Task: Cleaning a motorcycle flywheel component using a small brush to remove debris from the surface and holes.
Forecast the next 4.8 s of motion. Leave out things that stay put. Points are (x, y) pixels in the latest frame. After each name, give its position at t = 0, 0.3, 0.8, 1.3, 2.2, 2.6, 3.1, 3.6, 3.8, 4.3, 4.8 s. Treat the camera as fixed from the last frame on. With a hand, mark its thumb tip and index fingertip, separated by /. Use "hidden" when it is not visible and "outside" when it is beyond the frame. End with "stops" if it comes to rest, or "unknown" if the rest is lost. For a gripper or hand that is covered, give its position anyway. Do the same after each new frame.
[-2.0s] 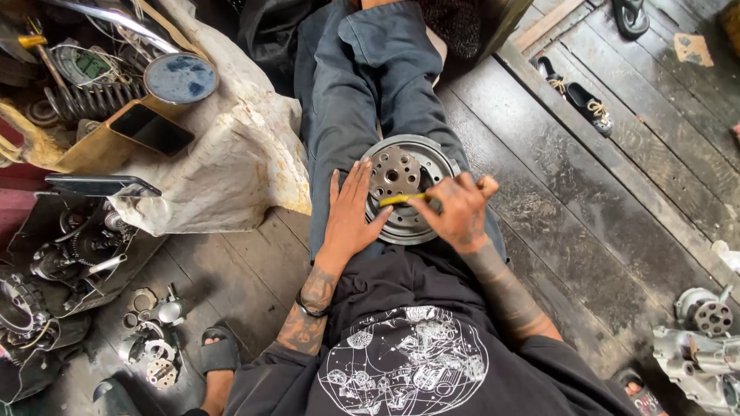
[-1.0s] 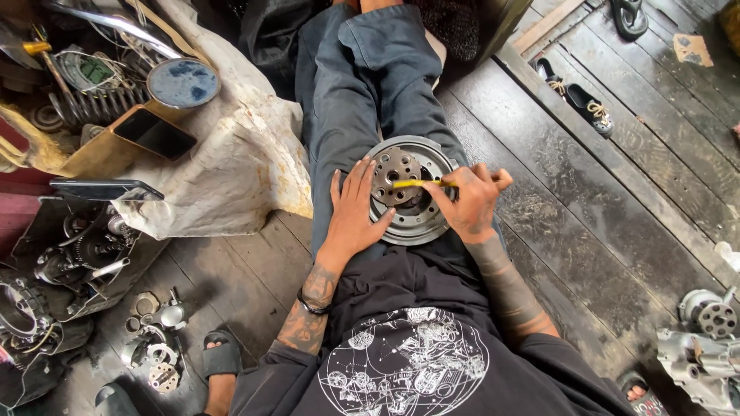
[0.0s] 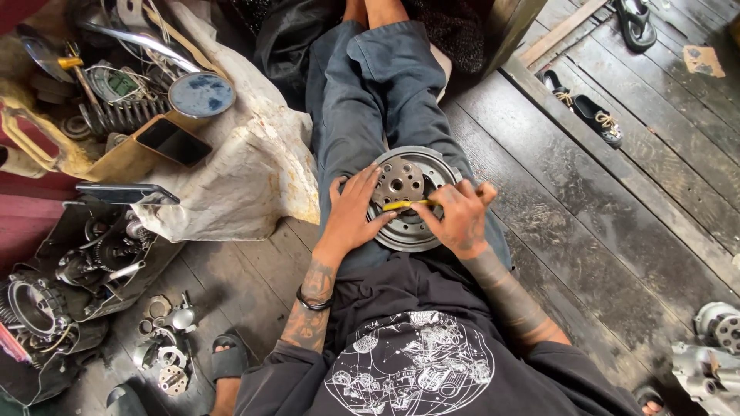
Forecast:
yellow toothbrush: (425, 202) (424, 203) (436, 190) (442, 186) (426, 202) (439, 189) (441, 190) (437, 197) (432, 205) (440, 198) (451, 191)
left hand: (398, 214)/(382, 169) (398, 213)/(383, 168) (397, 210)/(379, 166) (396, 210)/(379, 165) (394, 211)/(377, 165) (394, 211)/(377, 166) (393, 209)/(377, 167) (392, 209)/(377, 166) (389, 207)/(375, 165) (377, 195)/(373, 166) (379, 197)/(374, 167)
right hand: (411, 203)/(431, 202) (411, 204)/(430, 201) (421, 190)/(439, 193) (428, 183)/(448, 186) (415, 201)/(433, 200) (427, 187)/(446, 190) (427, 188)/(445, 191) (423, 195)/(441, 196) (418, 207)/(437, 204) (426, 199)/(445, 200) (435, 191)/(455, 192)

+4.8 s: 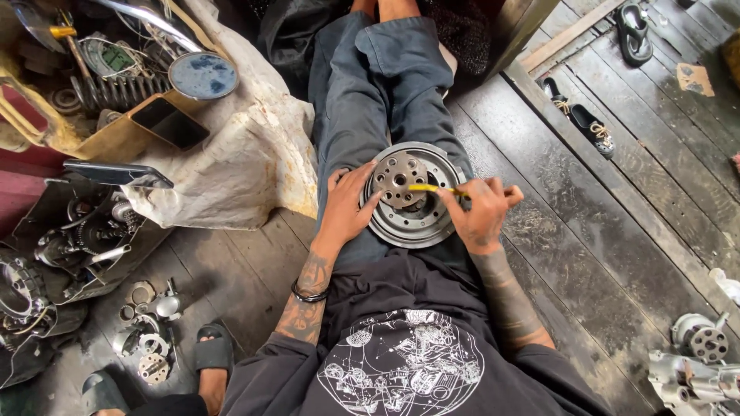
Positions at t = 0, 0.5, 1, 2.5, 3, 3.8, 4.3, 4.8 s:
yellow toothbrush: (453, 191) (445, 194) (432, 201) (446, 185) (431, 187) (413, 186) (419, 201) (443, 193)
right hand: (437, 190)/(457, 192) (430, 192)/(446, 195) (421, 202)/(437, 202) (434, 184)/(452, 185) (419, 188)/(438, 191) (400, 186)/(421, 187) (405, 204)/(426, 202) (429, 193)/(446, 195)

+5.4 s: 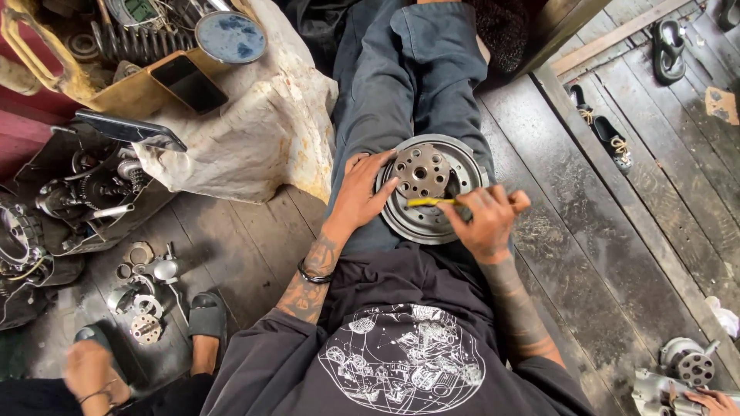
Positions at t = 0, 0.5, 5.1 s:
yellow toothbrush: (452, 201) (452, 204) (466, 186)
left hand: (397, 180)/(395, 151) (397, 179)/(396, 151) (332, 400)/(370, 404)

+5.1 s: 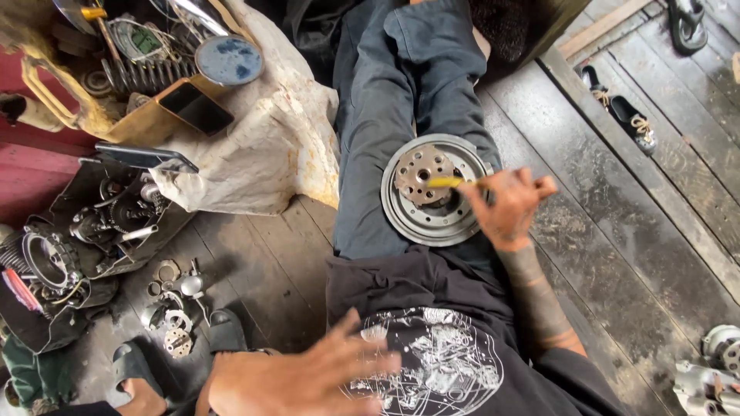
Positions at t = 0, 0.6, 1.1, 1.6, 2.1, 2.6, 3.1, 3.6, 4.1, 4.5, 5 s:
yellow toothbrush: (472, 183) (488, 183) (483, 180) (460, 194) (492, 174) (460, 198) (477, 182) (471, 190) (473, 190) (474, 187) (494, 179)
left hand: (347, 408)/(386, 411) outside outside outside/(386, 415) (384, 338)/(401, 271) (411, 196)/(403, 166) (404, 195)/(403, 169) (397, 192)/(393, 169) stops
right hand: (455, 187)/(479, 189) (467, 188)/(490, 189) (465, 182)/(486, 183) (446, 192)/(470, 191) (471, 180)/(492, 182) (446, 191)/(469, 192) (458, 182)/(481, 184) (453, 191)/(473, 192) (458, 190)/(477, 190) (458, 185)/(476, 186) (475, 180)/(491, 182)

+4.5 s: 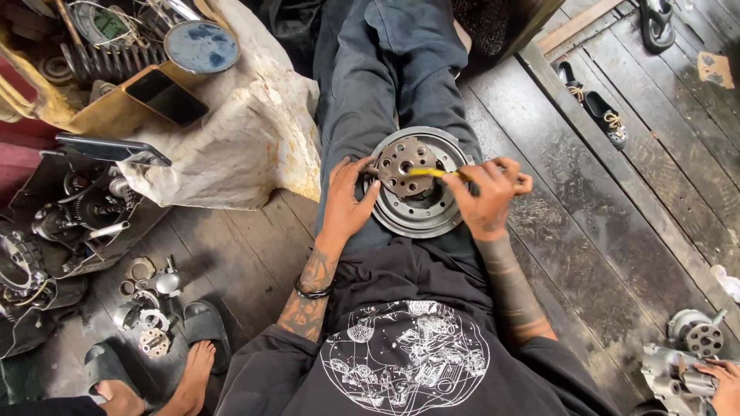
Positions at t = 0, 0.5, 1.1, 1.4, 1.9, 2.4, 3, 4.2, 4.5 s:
yellow toothbrush: (456, 176) (475, 168) (463, 174) (450, 187) (475, 169) (445, 195) (482, 167) (446, 197) (454, 193)
right hand: (440, 173)/(457, 174) (456, 169)/(472, 170) (453, 170)/(467, 172) (440, 182)/(453, 182) (458, 168)/(469, 173) (435, 188)/(448, 187) (461, 168)/(476, 171) (434, 191)/(450, 189) (441, 188)/(457, 189)

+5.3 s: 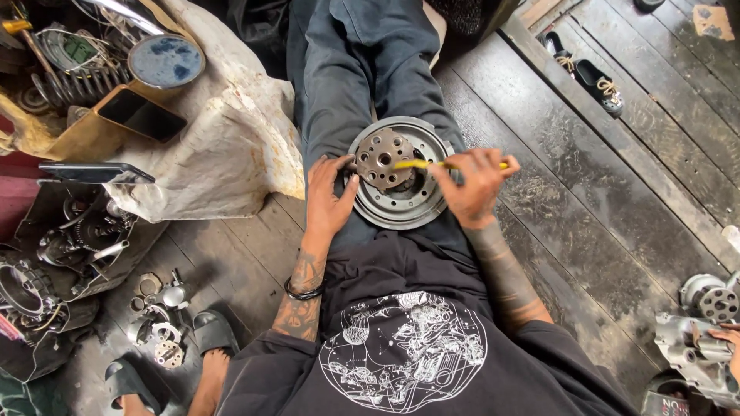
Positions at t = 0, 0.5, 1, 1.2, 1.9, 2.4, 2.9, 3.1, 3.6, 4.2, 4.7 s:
yellow toothbrush: (444, 164) (427, 182) (440, 163) (423, 182) (423, 182) (446, 160) (430, 171) (425, 180) (441, 162) (432, 163) (405, 171)
right hand: (431, 165)/(444, 166) (413, 178)/(429, 176) (424, 168)/(440, 166) (405, 181)/(421, 178) (412, 176)/(426, 176) (428, 165)/(445, 165) (416, 169)/(434, 169) (411, 178)/(428, 176) (424, 164)/(442, 163) (419, 161)/(436, 162) (395, 164)/(409, 164)

